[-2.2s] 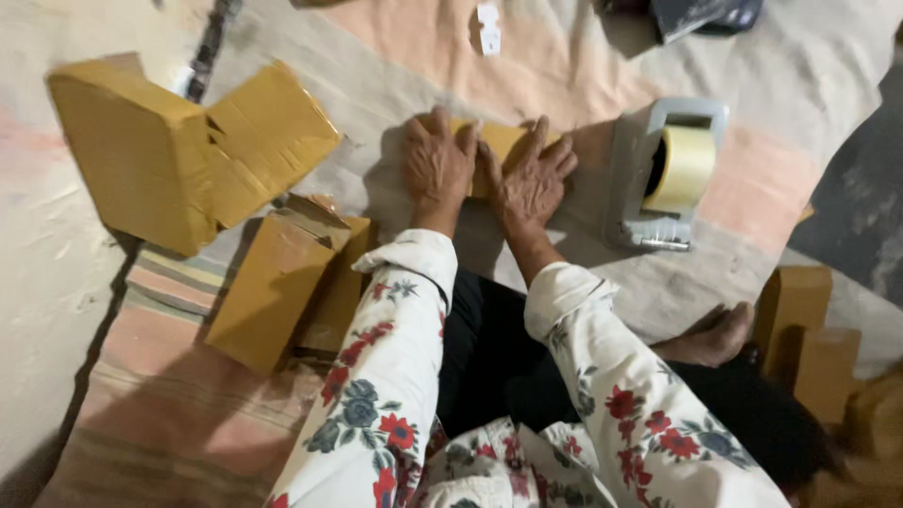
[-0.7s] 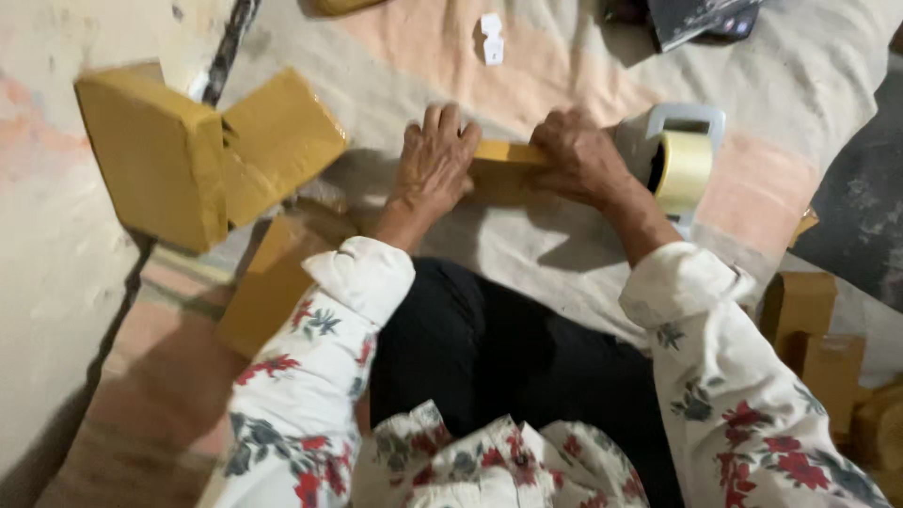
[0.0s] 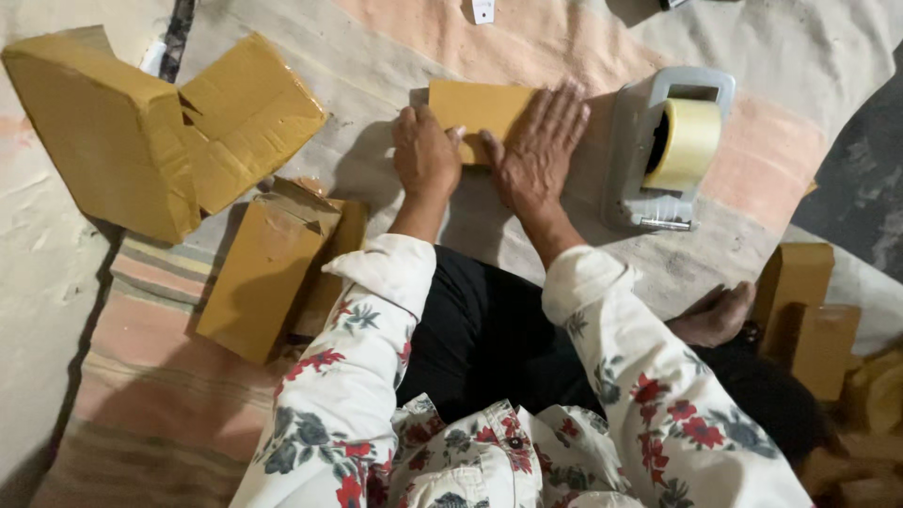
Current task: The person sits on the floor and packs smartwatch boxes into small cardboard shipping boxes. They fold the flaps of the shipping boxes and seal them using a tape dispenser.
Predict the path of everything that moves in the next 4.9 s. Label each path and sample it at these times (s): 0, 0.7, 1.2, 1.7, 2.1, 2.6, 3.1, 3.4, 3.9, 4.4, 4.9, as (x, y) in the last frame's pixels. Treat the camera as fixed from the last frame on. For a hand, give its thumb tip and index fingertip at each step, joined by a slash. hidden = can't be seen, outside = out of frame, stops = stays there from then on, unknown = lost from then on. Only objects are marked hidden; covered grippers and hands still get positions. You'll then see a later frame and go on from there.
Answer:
small brown cardboard shipping box: (501, 121) (509, 131) (513, 131) (504, 142) (497, 150) (504, 182) (497, 183) (494, 182) (495, 188) (487, 191) (465, 161)
left hand: (462, 132)/(431, 118) (467, 131)/(438, 125) (472, 126)/(439, 109) (537, 199)/(592, 120) (541, 206)/(576, 146) (556, 235)/(586, 178) (601, 231)/(621, 196) (603, 233)/(618, 191) (594, 229)/(620, 186) (522, 240)/(563, 150) (483, 196)/(536, 141)
right hand: (485, 131)/(552, 85) (539, 187)/(589, 152) (558, 157)/(587, 132) (546, 189)/(584, 154) (605, 270)/(604, 256) (685, 217)/(677, 225) (687, 225)/(692, 236) (660, 246)/(656, 262) (622, 292)/(628, 300) (601, 239)/(595, 243) (545, 195)/(549, 197)

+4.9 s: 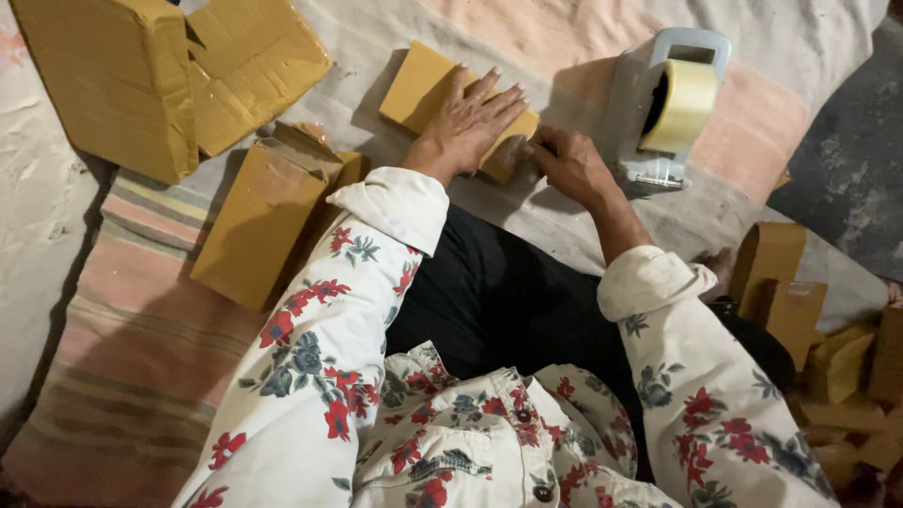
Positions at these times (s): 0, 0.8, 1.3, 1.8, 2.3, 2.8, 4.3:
small brown cardboard shipping box: (456, 113) (457, 117) (455, 113) (454, 118) (464, 125) (465, 122) (511, 126)
left hand: (471, 155)/(525, 101) (492, 147)/(523, 101) (489, 143)/(521, 98) (489, 147)/(527, 94) (471, 119)/(444, 91) (521, 140)/(522, 70) (504, 84)/(485, 74)
right hand: (532, 149)/(535, 154) (505, 134)/(535, 151) (575, 107)/(609, 103) (493, 149)/(528, 147) (478, 111)/(540, 85) (452, 205)/(443, 180) (508, 87)/(523, 89)

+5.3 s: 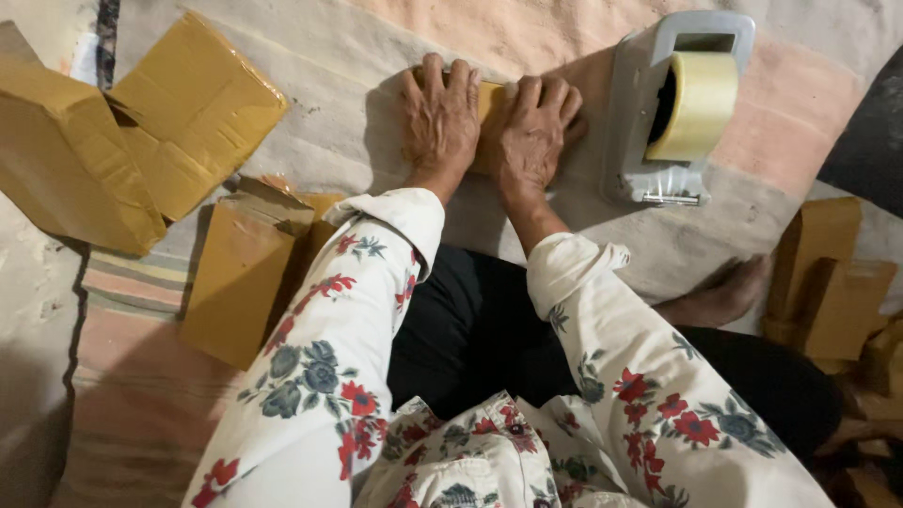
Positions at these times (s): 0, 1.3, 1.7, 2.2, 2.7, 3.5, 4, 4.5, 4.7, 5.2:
small brown cardboard shipping box: (488, 124) (493, 140) (493, 140) (485, 145) (462, 115) (533, 250) (484, 436) (477, 454) (470, 448) (467, 459)
left hand: (485, 83)/(464, 73) (474, 97)/(454, 97) (487, 104)/(460, 96) (443, 157)/(431, 109) (448, 167)/(442, 69) (490, 240)/(462, 148) (442, 390)/(417, 344) (413, 369)/(411, 346) (410, 381)/(409, 359) (429, 383)/(413, 353)
right hand: (504, 99)/(524, 89) (524, 61)/(541, 71) (506, 83)/(526, 86) (515, 76)/(537, 88) (443, 142)/(443, 43) (602, 164)/(610, 119) (558, 341)/(554, 302) (555, 364)/(549, 329) (554, 347)/(541, 320) (540, 369)/(534, 346)

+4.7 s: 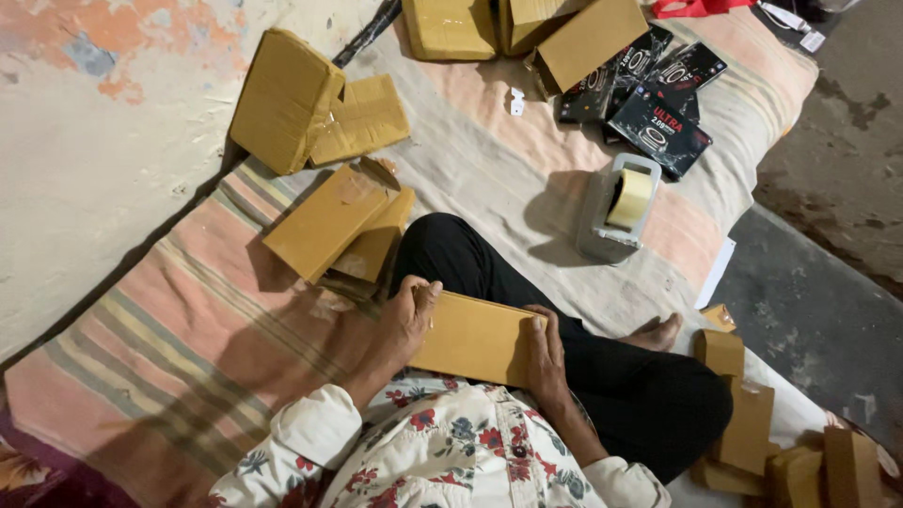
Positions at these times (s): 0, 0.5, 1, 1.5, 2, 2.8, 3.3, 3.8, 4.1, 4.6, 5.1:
small brown cardboard shipping box: (473, 339) (471, 335) (484, 340) (483, 344) (486, 339) (822, 461) (735, 447) stops
brown cardboard shipping box with open end: (590, 41) (590, 41) (590, 41) (590, 41) (590, 41) (590, 41) (590, 41) (565, 46) (465, 76) (484, 109) (446, 130)
left hand: (437, 289)/(429, 296) (454, 287)/(439, 283) (474, 298)/(451, 286) (475, 310)/(450, 287) (459, 298)/(455, 277) (453, 282)/(455, 287) (515, 95)/(508, 74) (512, 55)/(517, 40) (396, 79)/(405, 76) (419, 93)/(431, 84) (467, 55)/(465, 57)
right hand: (539, 323)/(530, 313) (528, 329)/(523, 324) (526, 346)/(525, 350) (530, 341)/(528, 344) (546, 356)/(542, 345) (791, 392)/(770, 382) (574, 269)/(573, 262) (553, 273)/(556, 259) (549, 274)/(554, 258) (555, 266)/(562, 254) (557, 278)/(562, 269)

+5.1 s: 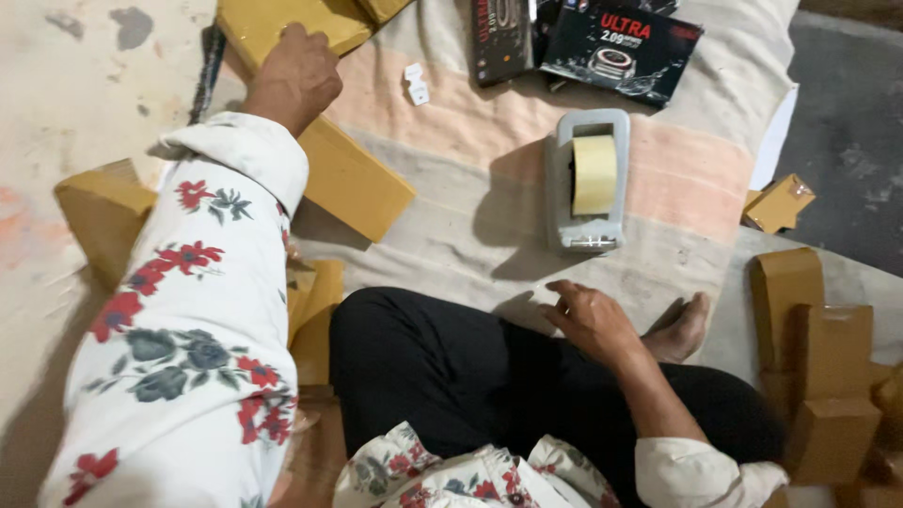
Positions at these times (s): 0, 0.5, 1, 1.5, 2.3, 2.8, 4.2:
black smartwatch box lid: (502, 38) (490, 7) (426, 242) (399, 337) (394, 375) (378, 372) (460, 210)
white box tray with smartwatch: hidden hidden (454, 257) (437, 374) (422, 397) (443, 349) (546, 259)
left hand: (327, 88)/(327, 89) (521, 31)/outside (408, 317)/(434, 294) (395, 397)/(410, 367) (410, 411)/(387, 415) (381, 395)/(379, 393) (464, 253)/(491, 243)
right hand: (545, 309)/(552, 287) (541, 298)/(543, 273) (526, 274)/(509, 270) (474, 356)/(464, 330) (444, 403)/(423, 364) (490, 355)/(465, 350) (564, 315)/(587, 289)

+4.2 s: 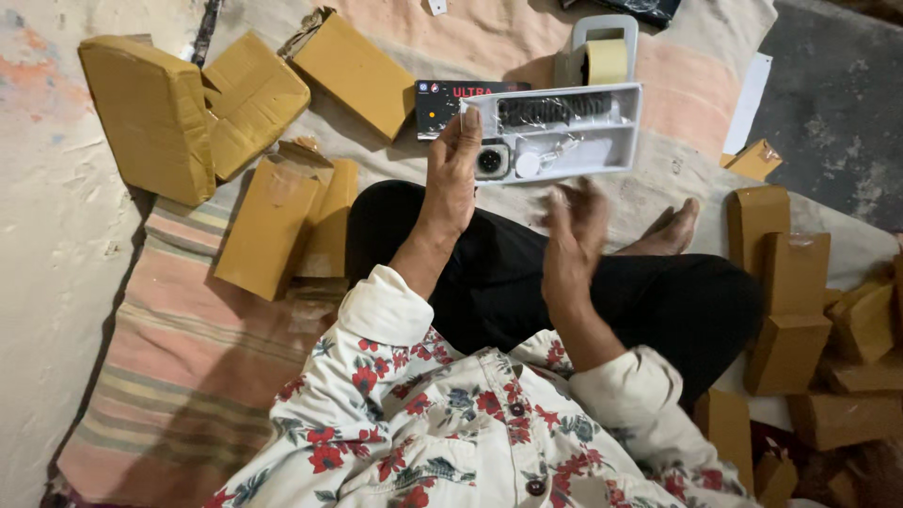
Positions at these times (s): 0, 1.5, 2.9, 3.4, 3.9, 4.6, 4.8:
black smartwatch box lid: (459, 103) (459, 103) (459, 103) (460, 107) (432, 28) (521, 75) (480, 45)
white box tray with smartwatch: (550, 134) (507, 101) (536, 176) (585, 101) (528, 118) (518, 142) (535, 124)
left hand: (471, 119)/(496, 118) (448, 71)/(457, 48) (462, 154)/(457, 57) (450, 152)/(467, 71) (411, 94)/outside (489, 134)/(491, 65) (465, 106)/(445, 29)
right hand: (560, 196)/(582, 175) (568, 119)/(564, 111) (576, 194)/(581, 190) (632, 145)/(634, 138) (574, 148)/(573, 139) (561, 141)/(563, 126) (582, 148)/(583, 132)

